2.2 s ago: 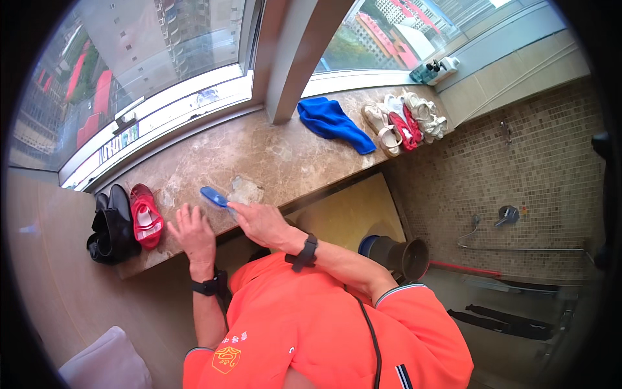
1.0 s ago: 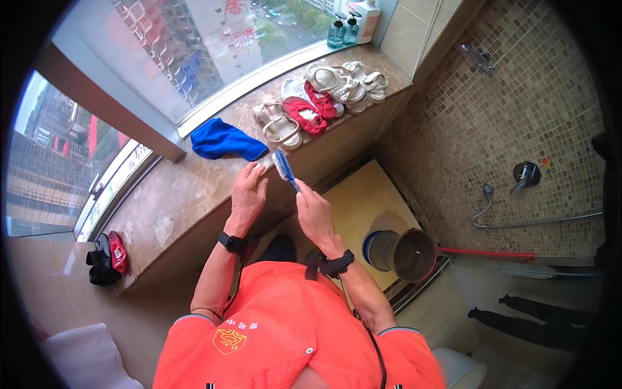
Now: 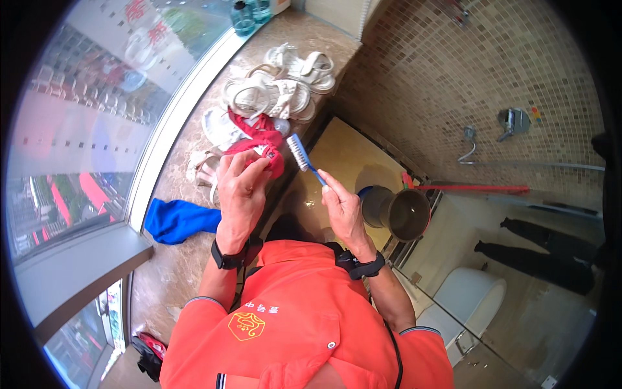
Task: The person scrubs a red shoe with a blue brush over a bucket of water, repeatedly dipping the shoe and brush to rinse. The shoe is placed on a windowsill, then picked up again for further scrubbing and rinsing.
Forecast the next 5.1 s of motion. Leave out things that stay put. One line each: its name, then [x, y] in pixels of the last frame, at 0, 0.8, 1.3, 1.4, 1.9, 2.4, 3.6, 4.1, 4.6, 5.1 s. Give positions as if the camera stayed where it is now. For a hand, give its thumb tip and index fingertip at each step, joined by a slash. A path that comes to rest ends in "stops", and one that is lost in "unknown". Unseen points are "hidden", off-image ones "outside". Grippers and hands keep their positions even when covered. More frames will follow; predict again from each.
blue scrub brush: [303, 159] [421, 232] [407, 232] [404, 232] [398, 218] [405, 216] [422, 228] [411, 225] [411, 222] [395, 221]
red shoe: [259, 157] [430, 211] [403, 217] [400, 218] [389, 211] [375, 214] [407, 216] [397, 218] [392, 211] [378, 217]
left hand: [266, 173]/[268, 161] [412, 231]/[419, 228] [402, 228]/[401, 216] [400, 225]/[399, 216] [391, 214]/[392, 203] [376, 219]/[380, 206] [405, 227]/[413, 209] [399, 225]/[404, 211] [398, 204]/[398, 209] [386, 207]/[384, 214]
right hand: [326, 188]/[322, 173] [424, 239]/[421, 226] [409, 241]/[406, 235] [407, 241]/[403, 236] [396, 225]/[396, 223] [407, 227]/[403, 223] [424, 239]/[420, 236] [411, 235]/[407, 232] [414, 233]/[409, 229] [398, 229]/[392, 227]

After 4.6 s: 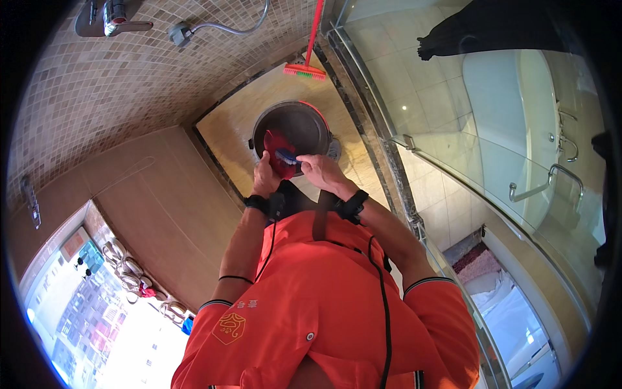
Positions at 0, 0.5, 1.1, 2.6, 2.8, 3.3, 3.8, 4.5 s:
red shoe: [278, 154] [290, 158] [287, 153] [276, 154] [280, 147] [282, 157] [274, 157] [281, 156]
left hand: [268, 149]/[280, 144] [282, 144]/[292, 148] [282, 151]/[290, 150] [273, 155]/[276, 147] [276, 152]/[283, 149] [264, 142]/[282, 142] [262, 143]/[283, 144] [268, 143]/[286, 144]
right hand: [303, 164]/[299, 160] [305, 157]/[303, 157] [301, 159]/[302, 156] [299, 158]/[296, 157] [296, 160]/[296, 154] [293, 176]/[293, 164] [288, 176]/[287, 168] [288, 171]/[291, 162]

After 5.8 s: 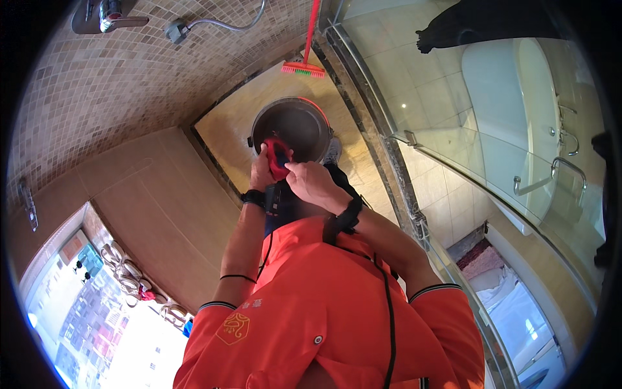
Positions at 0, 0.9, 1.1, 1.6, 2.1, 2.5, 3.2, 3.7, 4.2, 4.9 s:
blue scrub brush: [282, 158] [283, 145] [280, 152] [281, 146] [273, 151] [275, 149] [277, 143] [282, 148] [280, 147] [277, 140]
red shoe: [276, 159] [277, 150] [275, 150] [270, 140] [262, 148] [262, 144] [268, 148] stops
left hand: [262, 143]/[284, 145] [265, 140]/[285, 140] [262, 137]/[281, 137] [248, 134]/[259, 120] [242, 139]/[254, 125] [247, 138]/[261, 129] [252, 140]/[265, 132] [258, 140]/[271, 133] stops
right hand: [288, 171]/[289, 165] [287, 162]/[288, 156] [287, 169]/[292, 167] [295, 155]/[290, 149] [291, 165]/[286, 157] [292, 170]/[288, 157] [293, 162]/[292, 151] [296, 159]/[292, 153] [281, 169]/[284, 158] [279, 160]/[281, 151]

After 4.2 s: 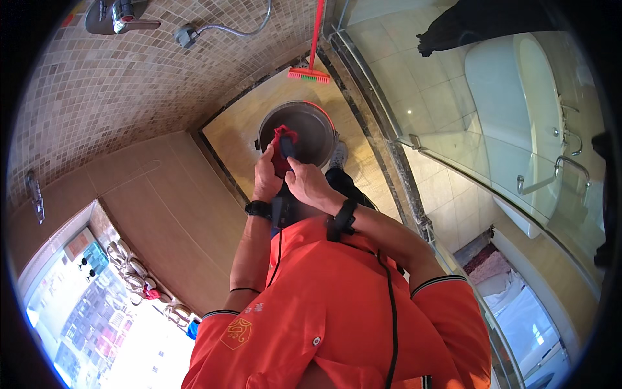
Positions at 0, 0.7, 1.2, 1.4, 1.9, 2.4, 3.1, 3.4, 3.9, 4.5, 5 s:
blue scrub brush: [287, 149] [284, 142] [284, 145] [286, 141] [291, 137] [289, 138] [291, 146] [285, 155] [294, 129] [285, 141] [285, 157]
right hand: [288, 171]/[291, 160] [286, 161]/[288, 153] [287, 169]/[290, 159] [289, 164]/[292, 153] [290, 156]/[295, 146] [292, 152]/[293, 143] [301, 159]/[297, 150] [299, 173]/[295, 160] [302, 158]/[300, 140] [303, 161]/[297, 146] [303, 178]/[296, 164]

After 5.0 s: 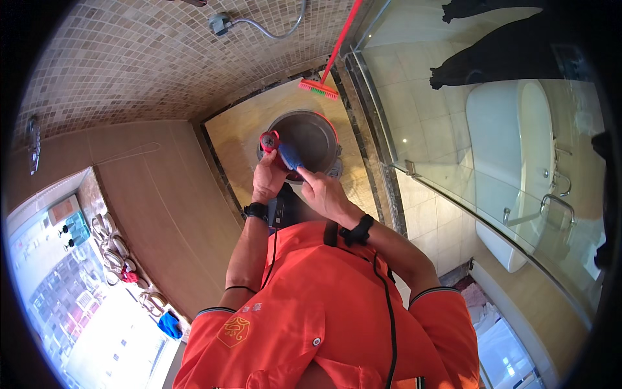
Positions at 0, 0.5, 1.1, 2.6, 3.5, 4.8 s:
blue scrub brush: [292, 159] [301, 142] [293, 150] [267, 174] [270, 178] [266, 162]
red shoe: [276, 153] [278, 156] [274, 164] [262, 156] [256, 151] [264, 150]
left hand: [271, 147]/[282, 141] [270, 147]/[279, 143] [275, 164]/[274, 151] [238, 153]/[268, 139] [225, 152]/[263, 134] [233, 146]/[270, 132]
right hand: [305, 183]/[301, 168] [311, 168]/[309, 152] [308, 174]/[304, 159] [288, 199]/[279, 181] [291, 200]/[284, 186] [287, 186]/[280, 171]

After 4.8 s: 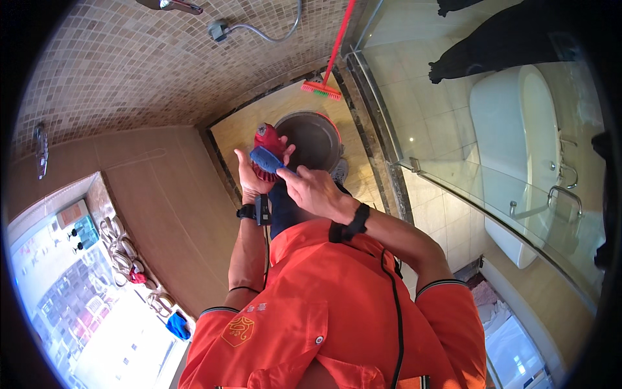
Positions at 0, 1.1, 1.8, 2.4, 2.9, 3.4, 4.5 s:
blue scrub brush: [269, 161] [272, 169] [271, 147] [265, 162] [273, 140] [275, 141] [286, 149]
left hand: [237, 148]/[273, 133] [240, 144]/[265, 128] [239, 145]/[261, 126] [238, 142]/[260, 126] [253, 143]/[272, 132] [252, 146]/[276, 135] [240, 147]/[277, 135]
right hand: [290, 185]/[283, 170] [292, 194]/[283, 178] [292, 169]/[285, 152] [288, 190]/[279, 171] [290, 164]/[283, 149] [288, 165]/[284, 151] [301, 175]/[296, 159]

